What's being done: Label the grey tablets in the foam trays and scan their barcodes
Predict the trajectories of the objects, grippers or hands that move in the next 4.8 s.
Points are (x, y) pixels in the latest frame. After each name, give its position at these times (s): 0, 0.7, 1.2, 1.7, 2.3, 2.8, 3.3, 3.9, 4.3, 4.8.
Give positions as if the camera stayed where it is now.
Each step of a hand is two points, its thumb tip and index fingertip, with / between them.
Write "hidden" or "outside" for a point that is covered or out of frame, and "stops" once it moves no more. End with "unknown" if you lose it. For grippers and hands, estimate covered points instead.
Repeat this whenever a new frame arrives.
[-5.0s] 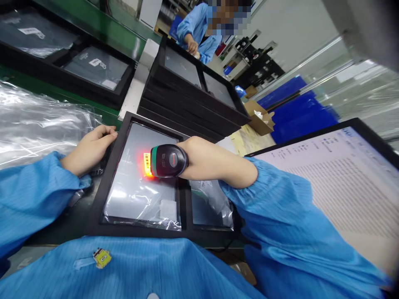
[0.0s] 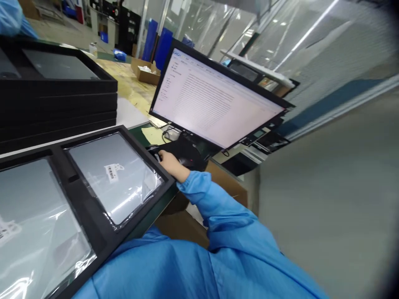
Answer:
black handheld barcode scanner: (156, 154) (166, 156) stops
black computer mouse: (186, 163) (193, 156) (197, 153) hidden hidden hidden hidden hidden hidden hidden
clear plastic sleeve: (34, 228) hidden hidden hidden outside outside hidden hidden hidden hidden
white barcode label: (6, 231) hidden hidden hidden (23, 223) (28, 222) (25, 226) (69, 161) (45, 207) hidden
grey tablet: (34, 226) (34, 226) (34, 226) (34, 226) (34, 226) (34, 226) (34, 226) (15, 252) outside (27, 247)
right hand: (153, 159)/(155, 157) (183, 153)/(188, 153) (183, 153)/(191, 149) (136, 145)/(135, 142) outside/(7, 225) (20, 233)/(8, 223) (18, 237)/(4, 226) (58, 169)/(61, 152) (53, 202)/(48, 196) (140, 125)/(154, 130)

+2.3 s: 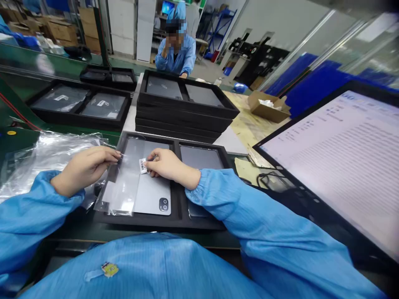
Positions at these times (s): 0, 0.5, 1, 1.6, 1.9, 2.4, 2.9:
clear plastic sleeve: (125, 179) (99, 174) (69, 160) hidden hidden hidden hidden
white barcode label: (143, 166) (145, 167) (144, 168) (183, 147) (155, 165) hidden hidden
grey tablet: (148, 179) (148, 179) (148, 179) (145, 176) (159, 160) (167, 176) (183, 183)
left hand: (111, 160)/(116, 164) (90, 159)/(85, 156) (68, 148)/(71, 151) (174, 185)/(175, 183) (167, 150)/(168, 155) (186, 176)/(187, 174) unknown
right hand: (142, 165)/(147, 162) (146, 169)/(147, 161) (146, 171)/(147, 161) (183, 148)/(192, 140) (165, 165)/(167, 160) (276, 146)/(295, 156) (256, 159)/(269, 166)

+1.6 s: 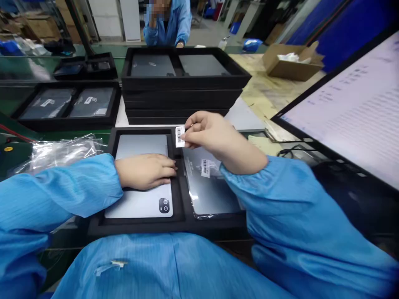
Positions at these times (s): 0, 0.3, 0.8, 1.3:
white barcode label: (180, 136) (153, 161) hidden hidden
grey tablet: (141, 176) (142, 163) (158, 178) (175, 186)
left hand: (172, 182)/(175, 178) (149, 150)/(154, 154) (185, 171)/(187, 168) unknown
right hand: (177, 139)/(186, 127) (162, 160)/(162, 155) (304, 120)/(337, 132) (273, 140)/(292, 147)

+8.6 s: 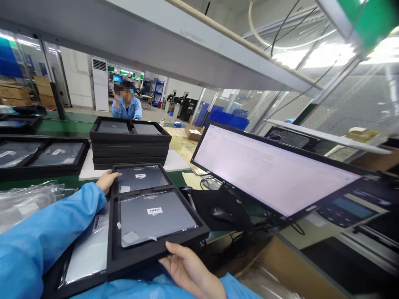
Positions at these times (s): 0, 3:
black foam tray: (153, 208) (133, 225)
grey tablet in labelled sleeve: (142, 178) (95, 223)
left hand: (126, 171)/(123, 172) (55, 263)/(59, 244)
right hand: (168, 241)/(163, 236) (173, 202)/(172, 199)

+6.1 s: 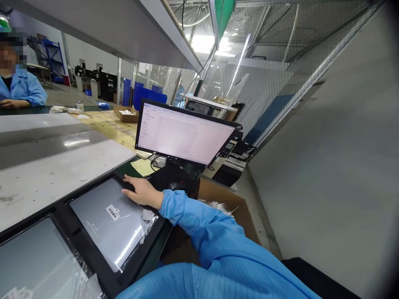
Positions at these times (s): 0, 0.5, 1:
black foam tray: (78, 245) (74, 252) (90, 267)

